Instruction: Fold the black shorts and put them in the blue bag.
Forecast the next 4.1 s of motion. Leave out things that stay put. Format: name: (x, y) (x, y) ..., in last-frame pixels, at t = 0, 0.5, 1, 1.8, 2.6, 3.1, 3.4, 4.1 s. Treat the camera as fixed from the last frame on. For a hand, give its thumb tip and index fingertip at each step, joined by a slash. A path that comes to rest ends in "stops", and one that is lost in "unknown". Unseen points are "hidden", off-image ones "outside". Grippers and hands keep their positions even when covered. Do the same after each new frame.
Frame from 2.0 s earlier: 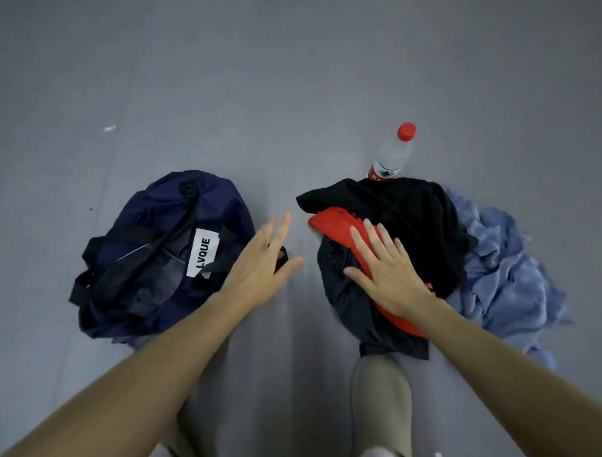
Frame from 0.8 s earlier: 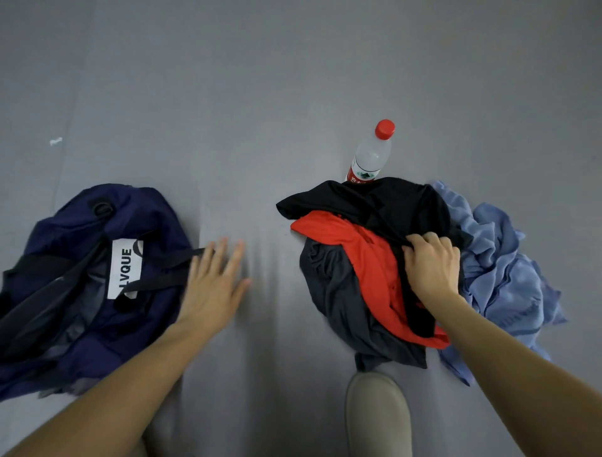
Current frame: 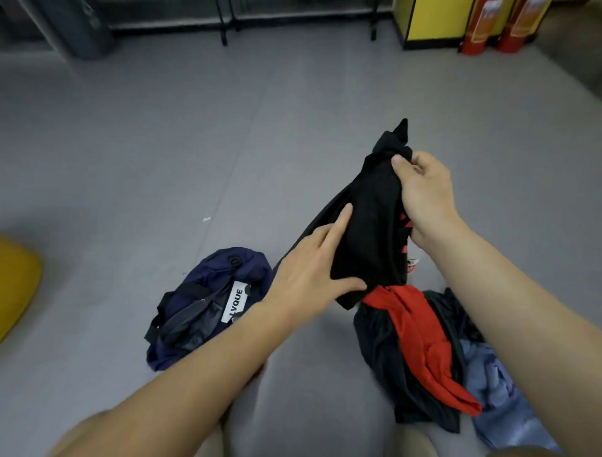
black shorts with red stripes: (367, 226) (286, 259) (298, 248) (281, 276) (291, 264) (289, 281) (296, 264) (321, 285)
left hand: (363, 277)/(350, 204) (280, 191)/(292, 182) (308, 232)/(289, 164) (287, 221)/(292, 169) (285, 213)/(291, 206) (249, 246)/(252, 242) (249, 225)/(248, 226) (264, 344)/(280, 327)
right hand: (395, 158)/(389, 166) (282, 232)/(291, 180) (314, 188)/(298, 170) (296, 231)/(280, 195) (287, 216)/(287, 199) (338, 214)/(336, 212) (351, 196)/(348, 195) (362, 344)/(353, 332)

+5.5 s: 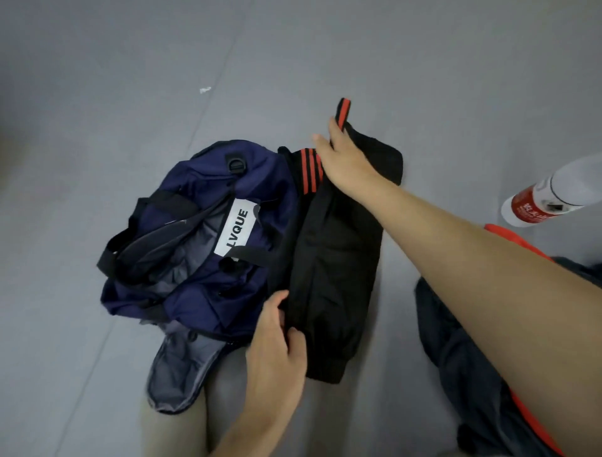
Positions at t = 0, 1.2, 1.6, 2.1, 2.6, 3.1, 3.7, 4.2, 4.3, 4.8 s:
black shorts with red stripes: (339, 250) (360, 224) (348, 230) (362, 234) (363, 231) (361, 230) (360, 250) (358, 251) (358, 250) (362, 259)
left hand: (292, 327)/(288, 288) (359, 302)/(362, 270) (351, 350)/(347, 297) (343, 288)/(343, 258) (346, 311)/(369, 281) (343, 311)/(354, 274) (341, 285)/(336, 281) (348, 321)/(347, 271) (343, 321)/(347, 271) (340, 316)/(340, 276)
right hand: (317, 134)/(330, 115) (392, 343)/(390, 301) (382, 334)/(371, 308) (393, 286)/(405, 300) (366, 334)/(374, 285) (373, 328)/(374, 285) (370, 302)/(384, 289) (367, 334)/(369, 287) (369, 328)/(370, 281) (375, 305)/(378, 291)

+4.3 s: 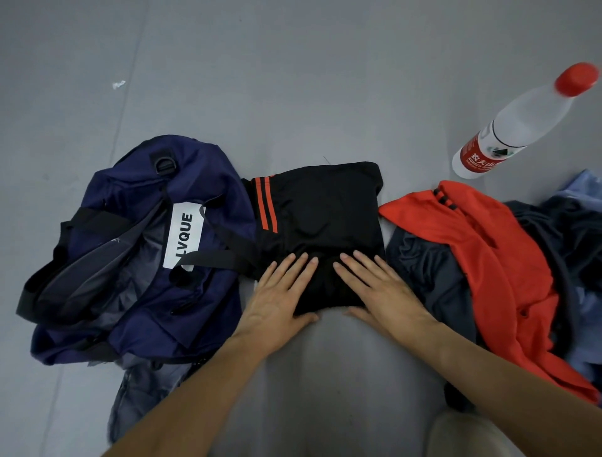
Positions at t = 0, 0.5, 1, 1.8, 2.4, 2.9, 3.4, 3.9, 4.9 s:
black shorts with red stripes: (320, 233) (325, 241) (327, 243) (326, 260) (323, 254) (324, 248) (325, 225) (197, 132) (58, 256)
left hand: (318, 310)/(312, 257) (312, 306)/(305, 264) (310, 269)/(301, 248) (310, 278)/(302, 276) (316, 287)/(305, 244) (307, 274)/(305, 225) (312, 215)/(304, 191) (172, 175)/(168, 105) (94, 249)/(73, 224)
right hand: (346, 310)/(338, 262) (345, 287)/(346, 271) (347, 298)/(345, 252) (341, 278)/(345, 251) (341, 284)/(343, 241) (347, 270)/(344, 232) (326, 240)/(352, 187) (158, 134)/(203, 105) (77, 279)/(65, 199)

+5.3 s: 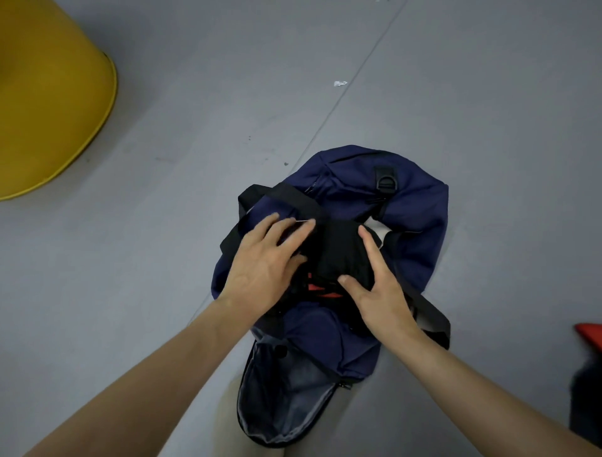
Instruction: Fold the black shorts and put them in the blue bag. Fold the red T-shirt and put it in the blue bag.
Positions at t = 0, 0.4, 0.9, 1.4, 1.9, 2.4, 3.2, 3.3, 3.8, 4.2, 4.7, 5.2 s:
black shorts with red stripes: (339, 256) (350, 268) (290, 241) (272, 256) (270, 261) (273, 246) (273, 246) (273, 246) (273, 246) (273, 246) (273, 246) hidden
red T-shirt: (591, 334) (591, 334) (591, 334) (591, 334) (591, 334) (591, 334) (591, 334) (591, 334) (591, 334) (591, 334) (551, 311) outside
navy blue duffel bag: (334, 264) (338, 265) (337, 253) (331, 256) (335, 258) (328, 258) (299, 236) stops
left hand: (301, 256)/(309, 222) (261, 256)/(283, 221) (242, 245)/(262, 196) (221, 251)/(237, 202) (236, 254)/(250, 208) (257, 254)/(260, 212) (398, 299)/(393, 242) (466, 332)/(466, 259) outside outside outside unknown
right hand: (340, 276)/(359, 223) (346, 285)/(367, 234) (275, 246)/(302, 201) (259, 269)/(287, 216) (265, 262)/(272, 228) (307, 270)/(319, 240) (422, 332)/(429, 279) (487, 361)/(494, 298) outside outside unknown

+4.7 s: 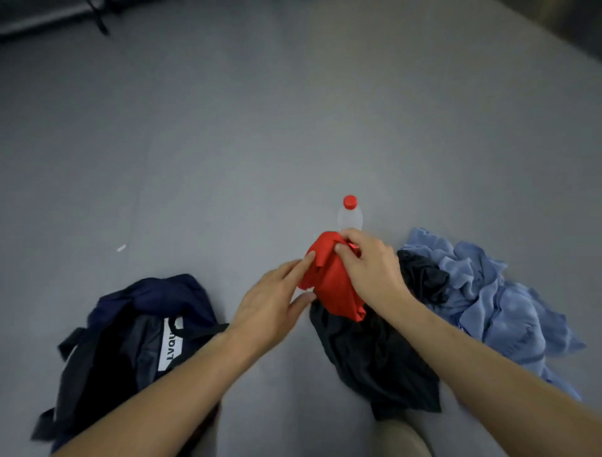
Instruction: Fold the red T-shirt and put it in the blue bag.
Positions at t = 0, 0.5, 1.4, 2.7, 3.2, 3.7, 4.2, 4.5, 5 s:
red T-shirt: (334, 276) (173, 221) (79, 283) (103, 286) (124, 270) (112, 260) (148, 277) (142, 277) (126, 284)
left hand: (314, 291)/(313, 248) (128, 249)/(112, 196) outside outside outside outside/(9, 214) (0, 202)/(15, 215) (21, 219)/(5, 228) outside
right hand: (340, 243)/(332, 241) (143, 135)/(127, 135) outside outside outside/(46, 156) (8, 152)/outside (49, 172)/outside (107, 138)/(61, 122) (76, 234)/(77, 217)

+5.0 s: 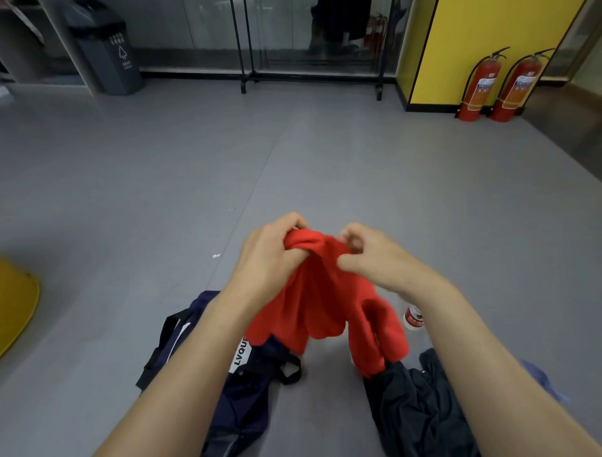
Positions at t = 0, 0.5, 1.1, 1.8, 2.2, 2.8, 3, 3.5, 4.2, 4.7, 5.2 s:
red T-shirt: (327, 297) (321, 297) (340, 302) (310, 299) (312, 295) (306, 301) (307, 303) (286, 322) (329, 301) (340, 325) (327, 283)
left hand: (309, 248)/(307, 240) (264, 224)/(259, 230) (282, 225)/(286, 225) (314, 229)/(312, 242) (301, 245)/(302, 252) (291, 243)/(299, 242) (290, 236)/(298, 239) (300, 230)/(301, 233) (275, 237)/(272, 239) (282, 254)/(274, 264) (277, 212)/(260, 220)
right hand: (337, 262)/(340, 253) (351, 228)/(362, 227) (315, 248)/(321, 228) (357, 228)/(355, 205) (357, 211)/(341, 213) (338, 218)/(326, 219) (354, 233)/(345, 229) (300, 249)/(299, 222) (394, 212)/(392, 217) (396, 260)/(421, 275) (420, 197)/(420, 204)

